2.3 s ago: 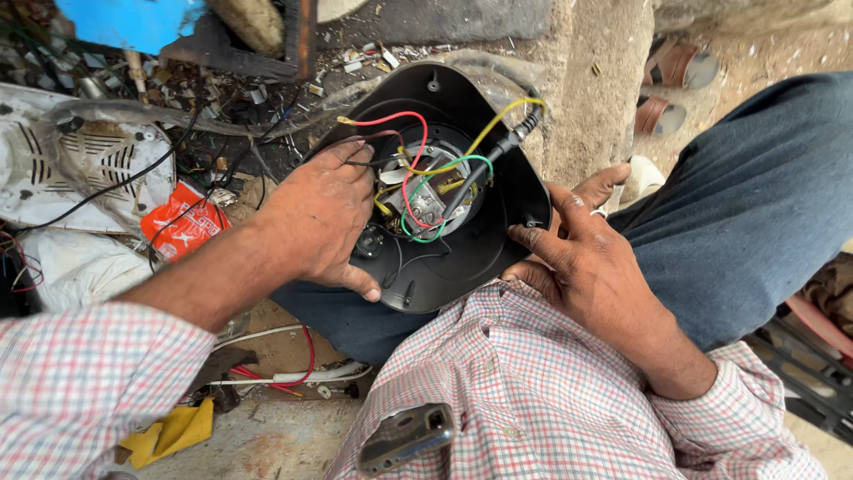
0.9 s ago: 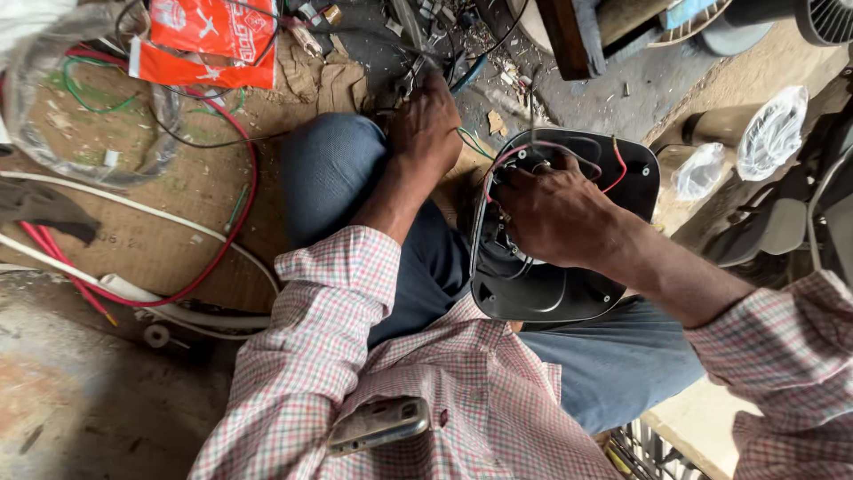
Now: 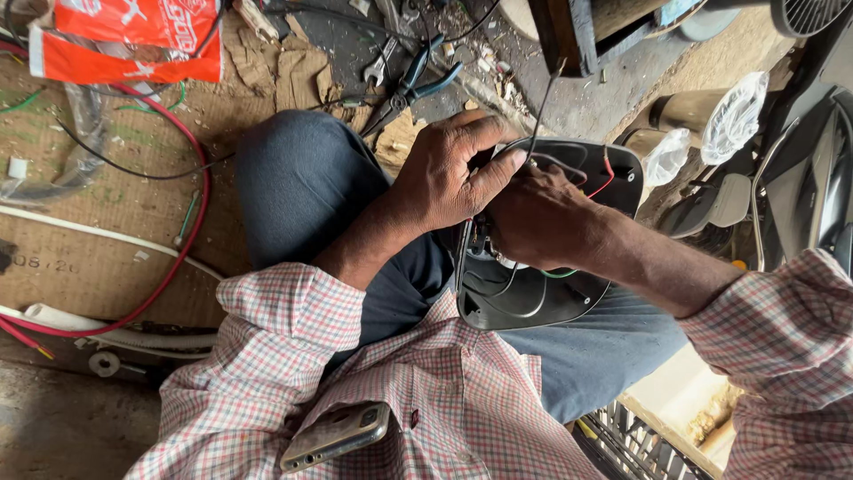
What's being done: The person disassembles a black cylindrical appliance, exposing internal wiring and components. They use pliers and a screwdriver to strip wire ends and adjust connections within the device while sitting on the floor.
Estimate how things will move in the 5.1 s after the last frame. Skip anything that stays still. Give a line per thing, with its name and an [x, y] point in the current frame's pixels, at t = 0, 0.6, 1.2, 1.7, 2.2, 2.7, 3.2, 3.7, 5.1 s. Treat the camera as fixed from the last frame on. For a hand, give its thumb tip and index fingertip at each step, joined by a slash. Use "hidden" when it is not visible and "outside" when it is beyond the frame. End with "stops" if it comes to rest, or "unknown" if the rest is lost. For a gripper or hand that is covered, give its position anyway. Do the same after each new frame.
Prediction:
right hand: [499, 222]/[498, 211] [491, 213]/[487, 183] [487, 207]/[490, 188] [489, 204]/[502, 192] [489, 196]/[502, 182] [489, 200]/[496, 183] [493, 198]/[494, 190] [507, 215]/[492, 177] [510, 186]/[511, 173]

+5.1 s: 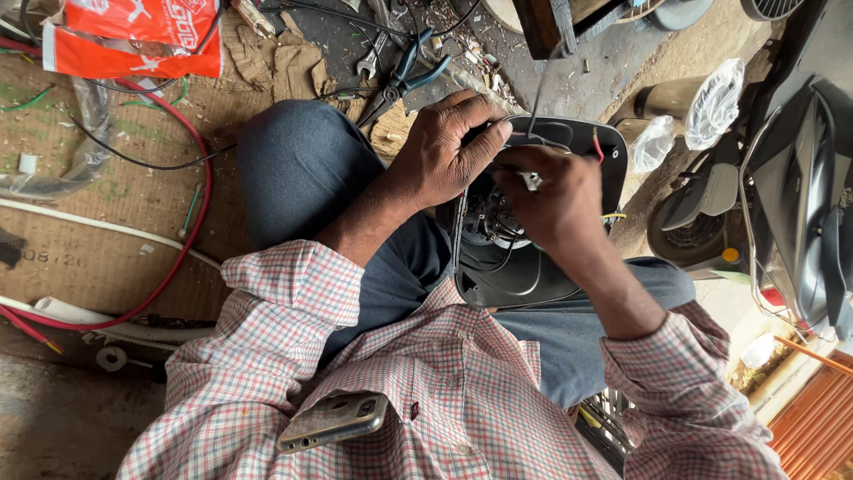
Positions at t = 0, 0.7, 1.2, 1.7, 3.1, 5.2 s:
black appliance housing with motor and wires: [538, 212] [531, 208] [526, 208] [528, 207] [504, 200] [551, 203]
left hand: [508, 130]/[502, 123] [504, 134]/[499, 121] [504, 134]/[501, 120] [504, 129]/[498, 125] [476, 106]/[476, 104] [466, 164]/[472, 152]
right hand: [501, 172]/[502, 159] [494, 156]/[507, 155] [488, 155]/[499, 157] [488, 159]/[494, 154] [591, 251]/[538, 229] unknown

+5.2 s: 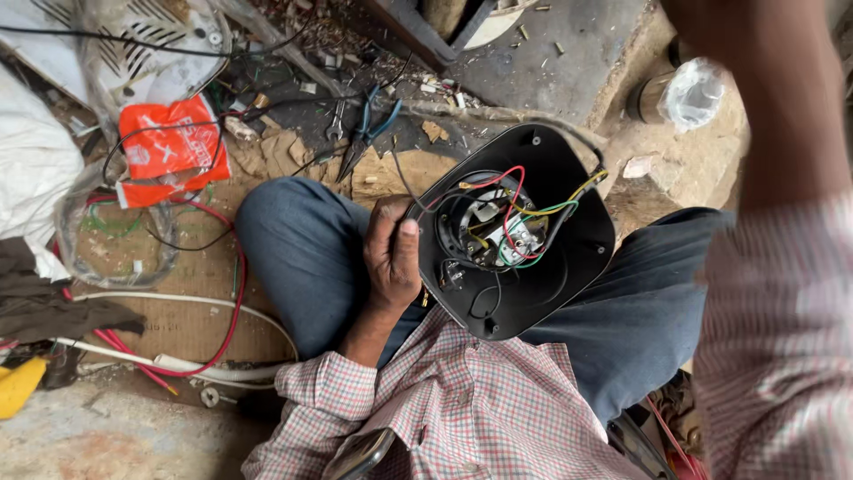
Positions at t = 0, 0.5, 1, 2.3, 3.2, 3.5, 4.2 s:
black appliance housing with motor and wires: [510, 229] [520, 233] [499, 241] [502, 240] [497, 248] [490, 250] [491, 253]
green-handled screwdriver: hidden hidden [575, 282] [494, 267] [473, 270] [465, 267] [478, 249]

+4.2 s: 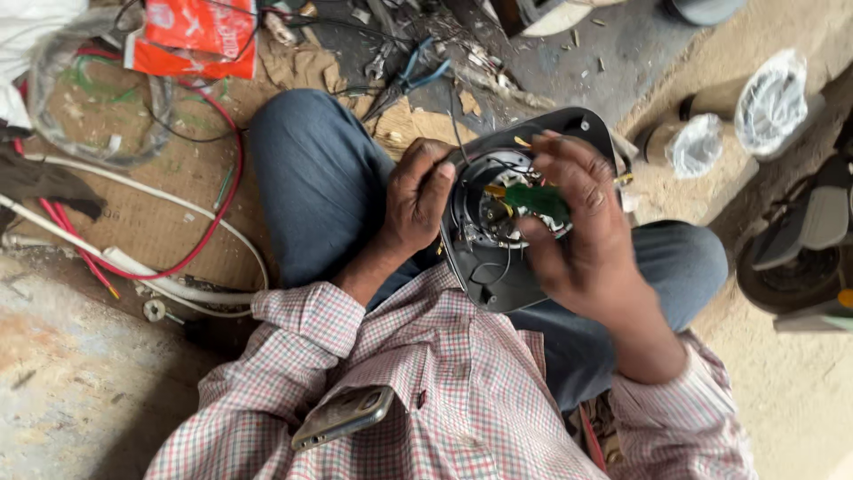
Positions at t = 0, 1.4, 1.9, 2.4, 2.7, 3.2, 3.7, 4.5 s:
black appliance housing with motor and wires: [528, 209] [525, 205] [527, 195] [528, 188] [526, 203] [522, 201] [515, 204] [553, 207]
green-handled screwdriver: [522, 199] [525, 193] [524, 204] [510, 221] [529, 223] [535, 210] [611, 205] [712, 170]
left hand: [449, 162]/[458, 157] [445, 150]/[455, 145] [444, 147]/[455, 140] [441, 140]/[453, 141] [455, 146]/[464, 136] [451, 151]/[455, 139] [448, 139]/[457, 125] unknown
right hand: [508, 218]/[546, 155] [508, 209]/[535, 150] [500, 208]/[501, 150] [486, 213]/[497, 175] [501, 226]/[524, 223] [524, 202]/[514, 209] [613, 200]/[578, 199] [700, 149]/[703, 164]

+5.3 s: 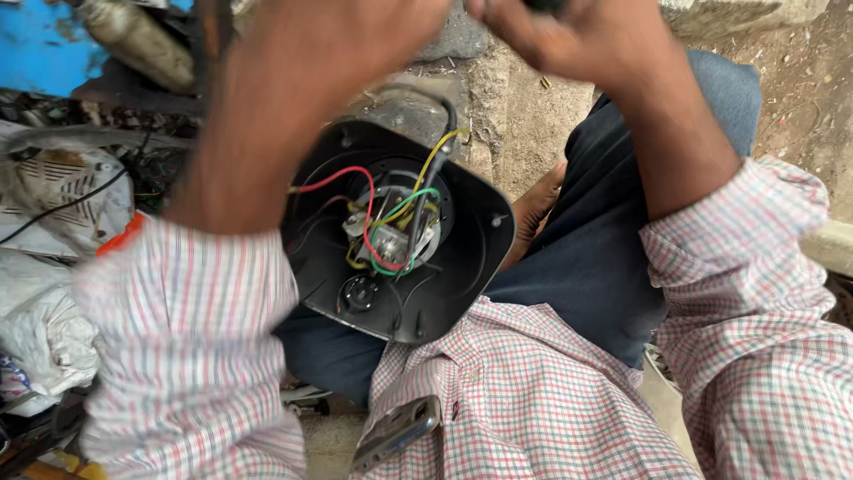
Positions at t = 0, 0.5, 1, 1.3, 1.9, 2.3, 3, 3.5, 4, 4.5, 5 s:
black appliance housing with motor and wires: [396, 232] [396, 232] [396, 232] [396, 232] [396, 232] [380, 224] [379, 229] [379, 219] stops
green-handled screwdriver: [527, 192] [534, 361] [596, 286] [613, 220] [528, 249] [512, 257] [499, 251] [502, 259] [548, 271] [509, 369] [507, 435]
long brass screw: hidden [469, 368] [322, 329] [257, 312] [286, 343] [246, 358] [158, 390] [325, 357] [471, 328] hidden hidden

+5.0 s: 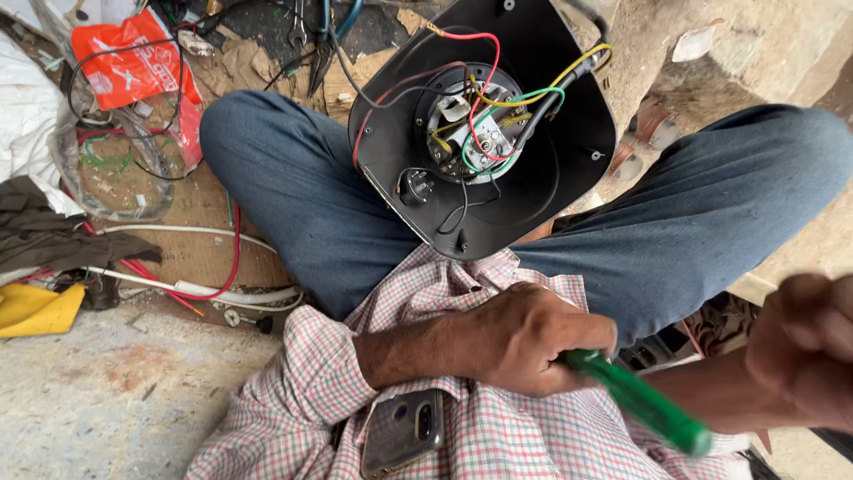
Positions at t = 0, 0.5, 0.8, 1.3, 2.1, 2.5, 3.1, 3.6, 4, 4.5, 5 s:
green-handled screwdriver: [593, 364] [613, 345] [570, 318] [367, 227] [448, 258] [508, 292] [629, 329] [684, 186] [635, 142] stops
left hand: [604, 375]/[610, 342] [599, 341]/[649, 295] [567, 314]/[576, 289] [415, 238]/[413, 228] [452, 261]/[441, 227] [493, 285]/[509, 257] [512, 286]/[520, 280] [530, 218]/[537, 202] [606, 166]/[616, 154] [564, 142]/[557, 128] [559, 135]/[550, 125]
right hand: [746, 274]/[747, 251] [635, 316]/[649, 269] [625, 311]/[624, 290] [561, 254]/[565, 239] [544, 277]/[544, 248] [544, 291]/[550, 247] [648, 365]/[649, 325] [644, 167]/[659, 161] [603, 139]/[605, 112] [599, 148]/[603, 114] [600, 146]/[600, 116]

